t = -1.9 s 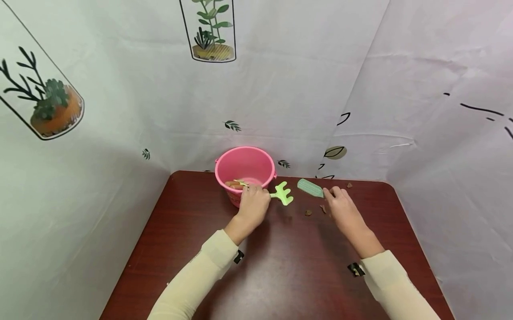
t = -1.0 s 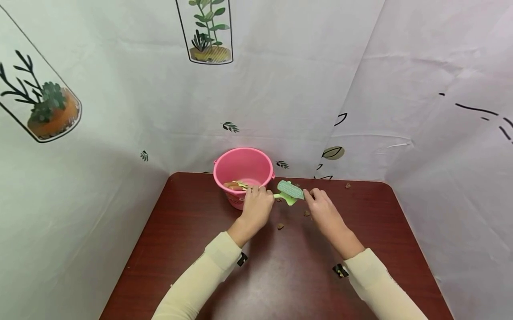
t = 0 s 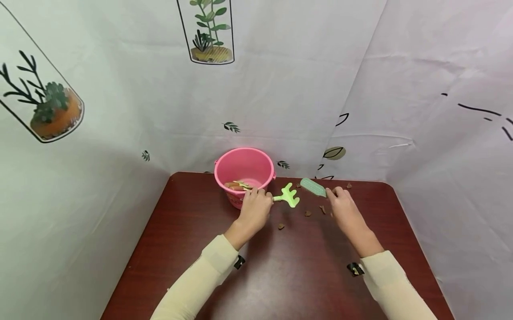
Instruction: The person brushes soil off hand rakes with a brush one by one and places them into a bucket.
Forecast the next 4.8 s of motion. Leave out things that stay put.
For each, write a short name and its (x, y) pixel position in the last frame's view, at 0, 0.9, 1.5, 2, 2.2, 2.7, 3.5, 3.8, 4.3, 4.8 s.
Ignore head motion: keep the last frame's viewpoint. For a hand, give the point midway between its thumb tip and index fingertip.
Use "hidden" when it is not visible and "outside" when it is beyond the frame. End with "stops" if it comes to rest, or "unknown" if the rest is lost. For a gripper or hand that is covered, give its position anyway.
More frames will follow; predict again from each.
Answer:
green brush with white bristles: (317, 189) (304, 195) (304, 196) (315, 199) (325, 193) (325, 187) (313, 185) (311, 188) (310, 190) (315, 193)
left hand: (265, 202) (267, 201) (264, 196) (261, 197) (263, 200) (266, 202) (277, 206) stops
right hand: (328, 198) (316, 202) (316, 202) (328, 204) (339, 202) (334, 196) (320, 193) (317, 196) (316, 199) (322, 203)

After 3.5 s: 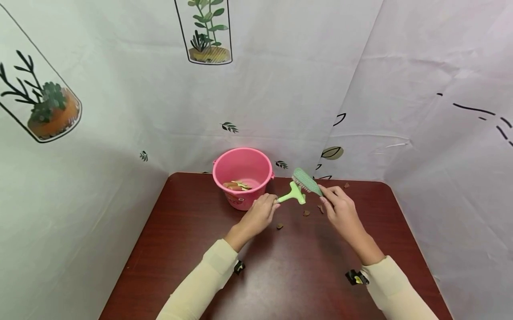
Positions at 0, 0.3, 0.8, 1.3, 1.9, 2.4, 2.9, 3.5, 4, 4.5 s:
light green hand rake with wooden handle: (289, 196) (290, 197) (289, 197) (289, 196) (288, 194) (287, 194) (279, 183) (257, 170) (244, 165) (244, 170)
green brush with white bristles: (311, 184) (309, 187) (308, 190) (313, 192) (308, 192) (311, 192) (320, 197) (330, 199) (334, 200) (334, 201)
left hand: (275, 205) (278, 208) (277, 209) (277, 208) (276, 206) (275, 206) (267, 195) (243, 181) (230, 178) (233, 181)
right hand: (318, 193) (315, 195) (314, 199) (320, 202) (316, 202) (318, 202) (328, 208) (337, 209) (342, 209) (342, 210)

